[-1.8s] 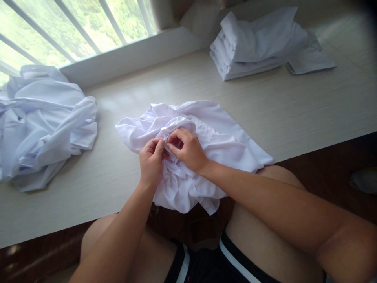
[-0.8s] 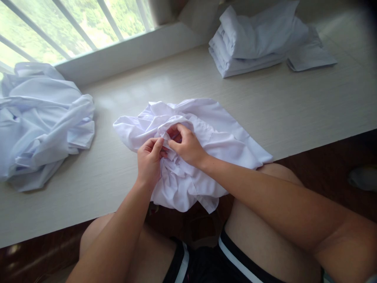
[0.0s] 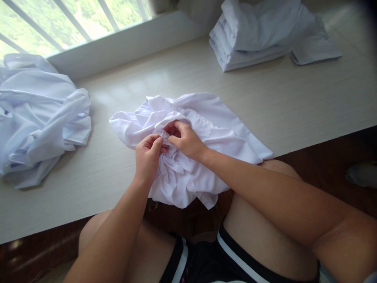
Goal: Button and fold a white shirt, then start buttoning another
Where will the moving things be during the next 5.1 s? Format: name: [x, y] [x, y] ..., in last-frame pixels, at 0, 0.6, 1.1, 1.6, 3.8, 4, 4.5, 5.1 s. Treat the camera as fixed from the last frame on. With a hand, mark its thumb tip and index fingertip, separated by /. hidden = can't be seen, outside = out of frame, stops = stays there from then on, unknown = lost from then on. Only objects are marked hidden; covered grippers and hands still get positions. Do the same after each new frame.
right hand: [166, 136]/[165, 132] [163, 139]/[165, 134] [164, 136]/[164, 133] [163, 136]/[164, 132] [158, 127]/[166, 135] [158, 129]/[166, 136] [159, 132]/[167, 134] [162, 133]/[167, 133]

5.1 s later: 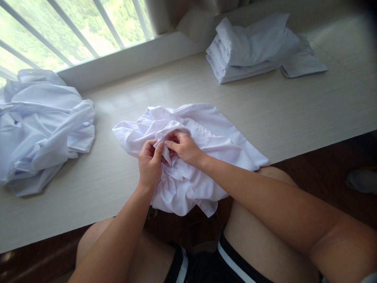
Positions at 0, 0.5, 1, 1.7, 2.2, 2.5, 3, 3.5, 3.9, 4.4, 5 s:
white long-sleeved button-up shirt: [197, 147] [188, 166] [182, 162] [177, 159] [167, 156] [147, 155] [154, 162] [154, 166] [156, 165] [154, 172] [158, 168]
left hand: [164, 143]/[162, 145] [161, 143]/[164, 145] [165, 146]/[165, 147] [157, 150]/[149, 138] [138, 143]/[132, 133] [192, 156]/[185, 156] [111, 127]/[121, 128] [153, 144]/[155, 155] [155, 145]/[158, 145] [157, 149]/[159, 154] [161, 147]/[159, 147]
right hand: [163, 142]/[168, 142] [162, 142]/[166, 143] [182, 115]/[184, 126] [205, 127]/[210, 132] [194, 96]/[191, 101] [175, 117]/[171, 112] [165, 161]/[163, 155] [169, 127]/[167, 127] [165, 135]/[171, 128] [159, 156]/[156, 150] [161, 148]/[158, 145]

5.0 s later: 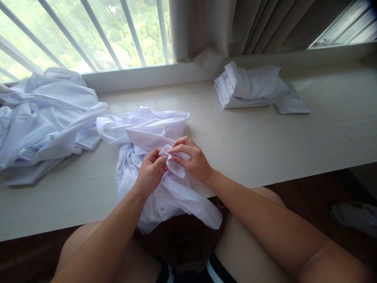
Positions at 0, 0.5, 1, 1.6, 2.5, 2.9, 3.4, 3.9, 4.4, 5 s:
left hand: [170, 155]/[167, 155] [171, 158]/[166, 160] [172, 158]/[168, 159] [173, 160]/[169, 159] [174, 159]/[172, 159] [174, 157]/[174, 160] [178, 161]/[177, 160] [179, 161]/[176, 159] [177, 159]/[175, 157] [175, 158]/[175, 156]
right hand: [170, 156]/[167, 153] [169, 160]/[172, 158] [167, 165]/[168, 161] [169, 163]/[170, 159] [173, 160]/[175, 159] [175, 160]/[178, 159] [178, 159]/[182, 160] [176, 161]/[177, 157] [174, 158]/[174, 156] [175, 154]/[176, 155]

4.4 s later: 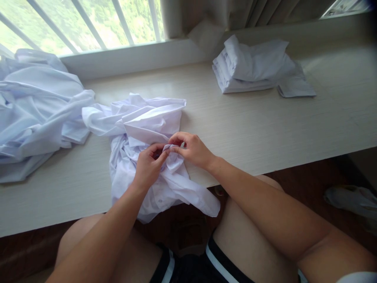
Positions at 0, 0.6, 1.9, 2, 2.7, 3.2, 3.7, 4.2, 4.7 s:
left hand: [172, 150]/[170, 148] [170, 148]/[170, 147] [162, 146]/[169, 151] [164, 146]/[167, 151] [168, 150]/[165, 148] [168, 152]/[165, 149] [167, 152]/[165, 149] stops

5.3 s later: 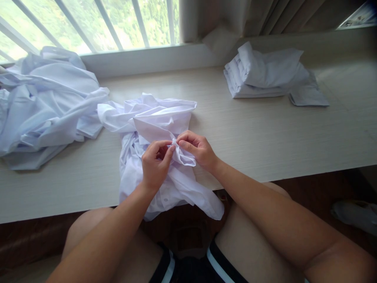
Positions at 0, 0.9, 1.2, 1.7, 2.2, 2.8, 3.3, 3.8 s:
right hand: [178, 142]/[177, 145] [179, 141]/[174, 146] [179, 141]/[174, 146] [178, 142]/[174, 147] [174, 149]/[179, 149] [178, 143]/[181, 147] stops

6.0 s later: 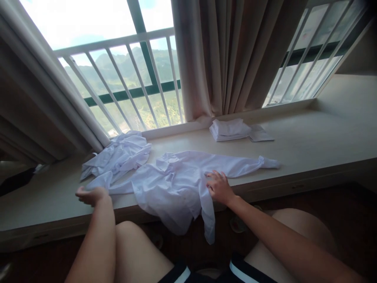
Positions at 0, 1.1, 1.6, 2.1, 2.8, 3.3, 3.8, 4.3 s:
white long-sleeved button-up shirt: [177, 185] [178, 178] [183, 194] [181, 200] [183, 182] [186, 179] stops
left hand: [108, 180]/[105, 170] [150, 159]/[149, 164] [160, 175]/[156, 178] [158, 178]/[155, 183] [147, 153]/[144, 158] [161, 154]/[159, 153] [175, 166]/[177, 162] [180, 164]/[179, 157]
right hand: [209, 186]/[205, 185] [200, 145]/[203, 147] [206, 170]/[207, 170] [198, 179]/[201, 179] [210, 139]/[211, 140] [203, 148]/[204, 145] [196, 161]/[194, 159] [193, 163]/[191, 157]

